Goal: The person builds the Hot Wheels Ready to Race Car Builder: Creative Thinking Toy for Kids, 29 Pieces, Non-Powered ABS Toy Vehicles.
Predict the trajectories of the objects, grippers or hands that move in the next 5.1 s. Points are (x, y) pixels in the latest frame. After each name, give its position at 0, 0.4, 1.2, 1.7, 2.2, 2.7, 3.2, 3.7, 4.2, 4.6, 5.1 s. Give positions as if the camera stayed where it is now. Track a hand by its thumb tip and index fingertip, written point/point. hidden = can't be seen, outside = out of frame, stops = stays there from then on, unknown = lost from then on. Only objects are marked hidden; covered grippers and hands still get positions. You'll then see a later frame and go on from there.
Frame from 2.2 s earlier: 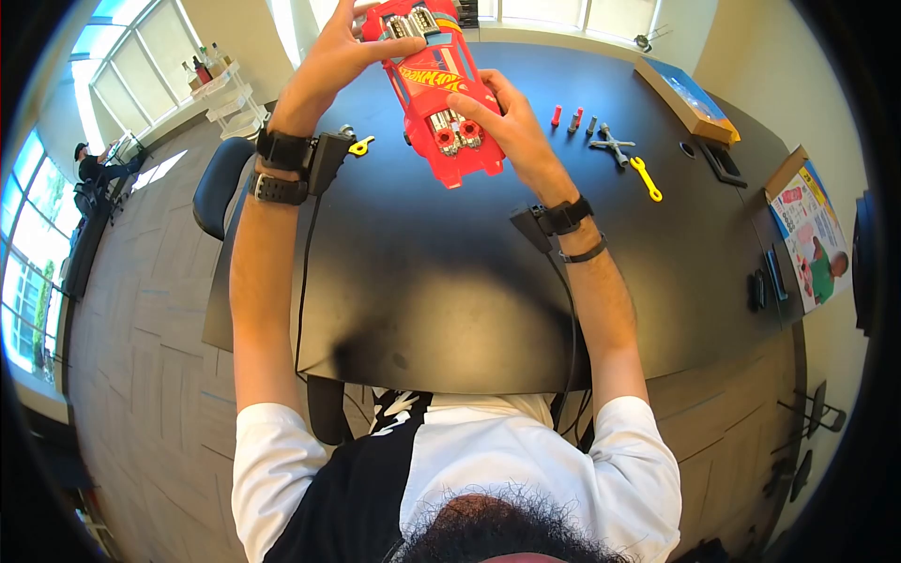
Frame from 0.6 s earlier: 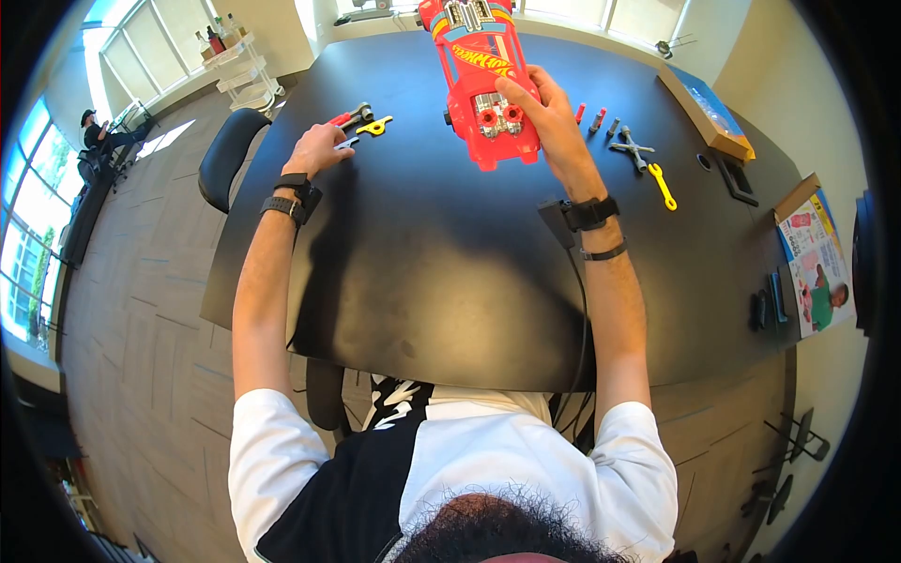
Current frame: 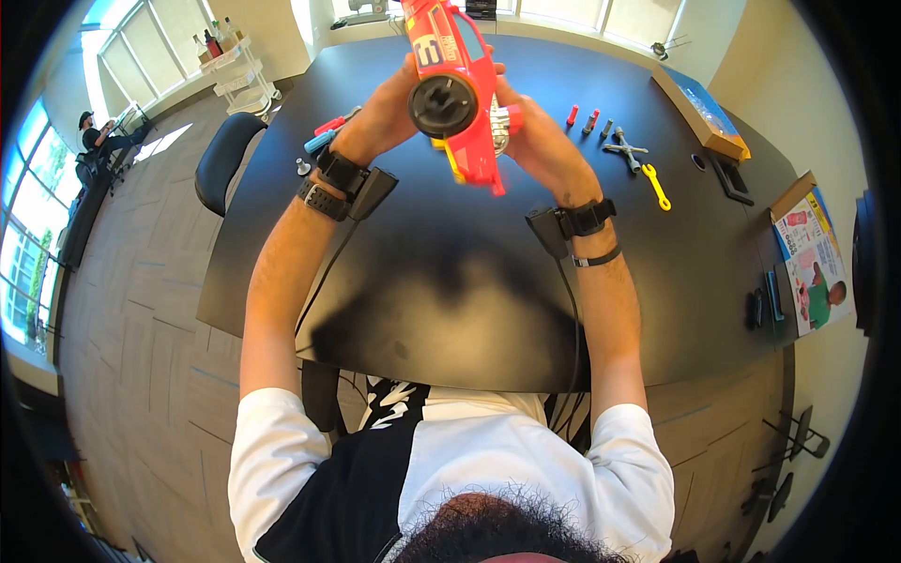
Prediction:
red toy car with yellow underside: (458, 87) (474, 80) (492, 109) (457, 114) (460, 108) (483, 108) (476, 109) (471, 109) (472, 102) stops
gray plastic nut: (335, 149) (335, 149) (348, 145) (431, 52) (439, 40) (472, 40) (462, 41) (456, 39) hidden hidden hidden
gray plastic screw: (303, 166) (303, 166) (303, 166) (303, 166) (303, 166) (303, 166) (332, 110) (393, 24) (464, 21) stops
left hand: (421, 48)/(483, 47) (469, 39)/(462, 32) (346, 153)/(338, 145) (434, 57)/(428, 36) (430, 36)/(421, 15) (307, 150)/(295, 134) (311, 159)/(297, 158) (387, 29)/(393, 14) (454, 28)/(460, 12) (470, 32)/outside (462, 25)/outside
right hand: (510, 67)/(468, 77) (475, 94)/(478, 79) (513, 104)/(499, 105) (476, 120)/(473, 106) (481, 118)/(475, 102) (503, 109)/(494, 102) (498, 111)/(490, 101) (492, 112)/(484, 103) (494, 108)/(486, 98) stops

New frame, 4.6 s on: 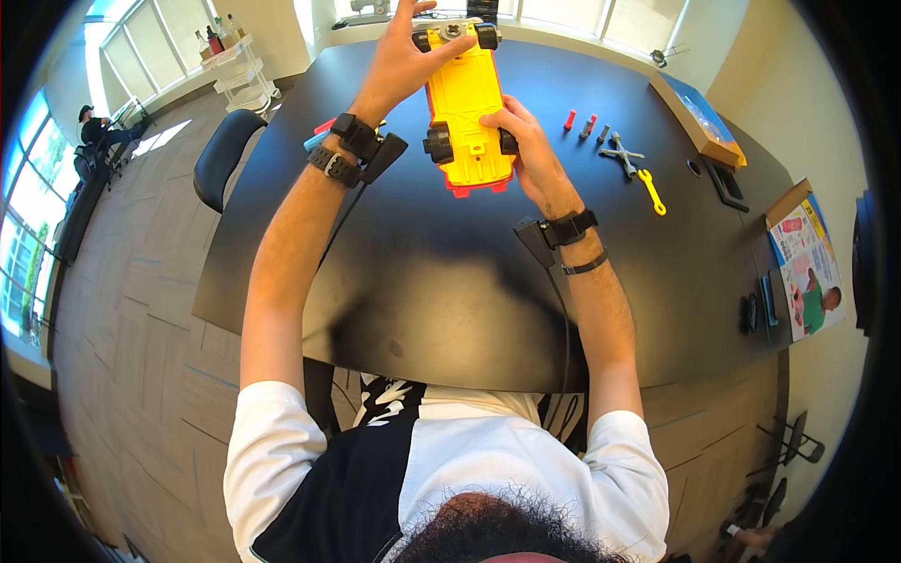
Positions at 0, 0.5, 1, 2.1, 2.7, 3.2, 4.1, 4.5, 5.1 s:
red toy car with yellow underside: (466, 106) (468, 104) (469, 102) (471, 99) (471, 101) (501, 67) (464, 48) (470, 119) (430, 57)
gray plastic screw: (452, 30) (455, 27) (454, 25) (458, 21) (465, 24) (505, 39) hidden hidden hidden
left hand: (467, 35)/outside (460, 29)/outside (465, 29)/outside (469, 32)/(461, 11) (467, 30)/(465, 21) (401, 35)/(418, 40) (425, 47)/(450, 40) (389, 51)/(454, 83) (425, 57)/(425, 49)
right hand: (486, 112)/(480, 100) (488, 111)/(482, 98) (488, 111)/(484, 96) (491, 111)/(488, 91) (492, 112)/(486, 93) (496, 112)/(519, 71) (509, 94)/(493, 85) (534, 72)/(532, 54) (558, 79)/(543, 94)

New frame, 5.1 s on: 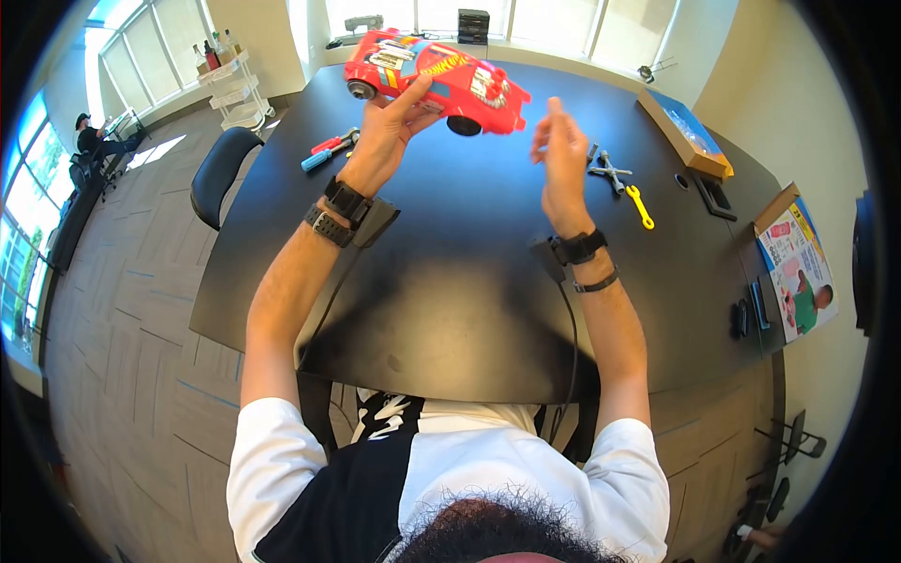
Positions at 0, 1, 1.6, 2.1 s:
red toy car with yellow underside: (434, 82) (477, 135) (471, 166) (473, 165)
left hand: (429, 82)/(428, 74) (459, 132)/(461, 129) (464, 165)/(466, 162) (464, 165)/(465, 161)
right hand: (552, 102)/(538, 117) (489, 122)/(495, 120) (479, 151)/(484, 161) (479, 154)/(488, 160)

